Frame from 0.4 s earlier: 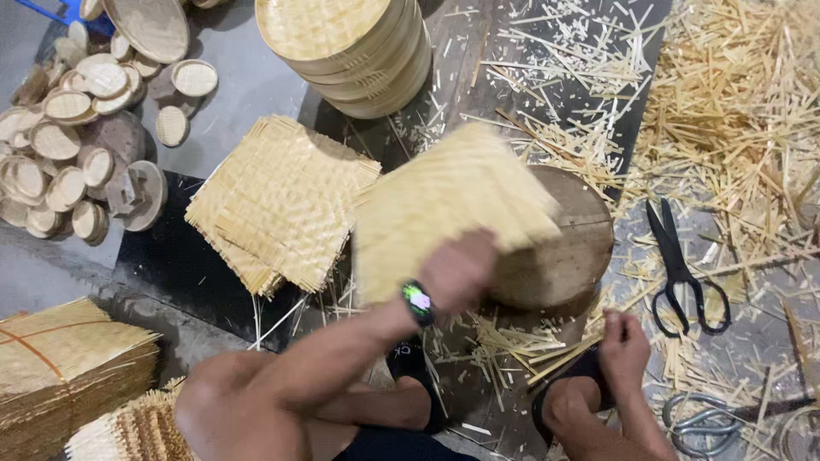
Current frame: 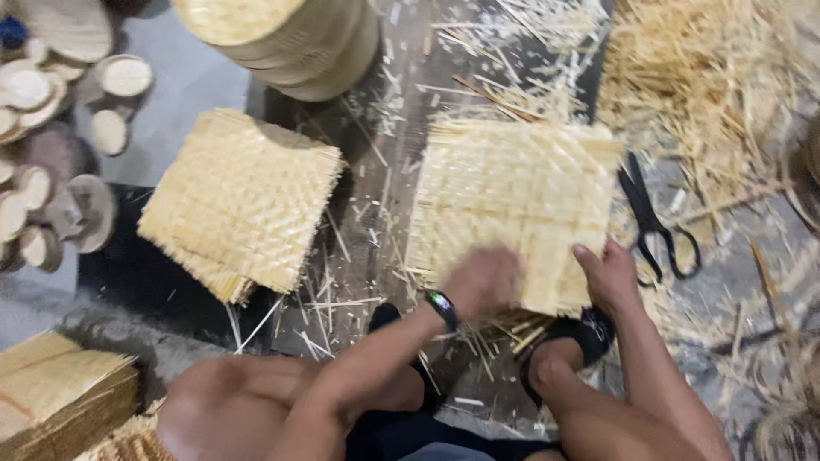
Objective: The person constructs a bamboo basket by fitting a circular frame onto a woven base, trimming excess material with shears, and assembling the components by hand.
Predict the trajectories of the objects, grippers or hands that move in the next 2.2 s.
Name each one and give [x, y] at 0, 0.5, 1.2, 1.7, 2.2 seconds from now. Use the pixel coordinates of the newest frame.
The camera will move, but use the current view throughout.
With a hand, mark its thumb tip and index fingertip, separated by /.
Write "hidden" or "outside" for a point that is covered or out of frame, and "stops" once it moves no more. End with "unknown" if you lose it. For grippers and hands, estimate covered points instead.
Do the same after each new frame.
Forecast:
square woven bamboo mat: [512, 215] [507, 201] [543, 181] [550, 187] [509, 173]
left hand: [508, 279]/[502, 276] [440, 203]/[429, 194] [475, 219]/[479, 206] [517, 253]/[525, 236] [431, 181]/[421, 172]
right hand: [576, 250]/[576, 241] [527, 239]/[554, 203] [509, 244]/[514, 220] [502, 234]/[513, 194] [497, 220]/[507, 180]

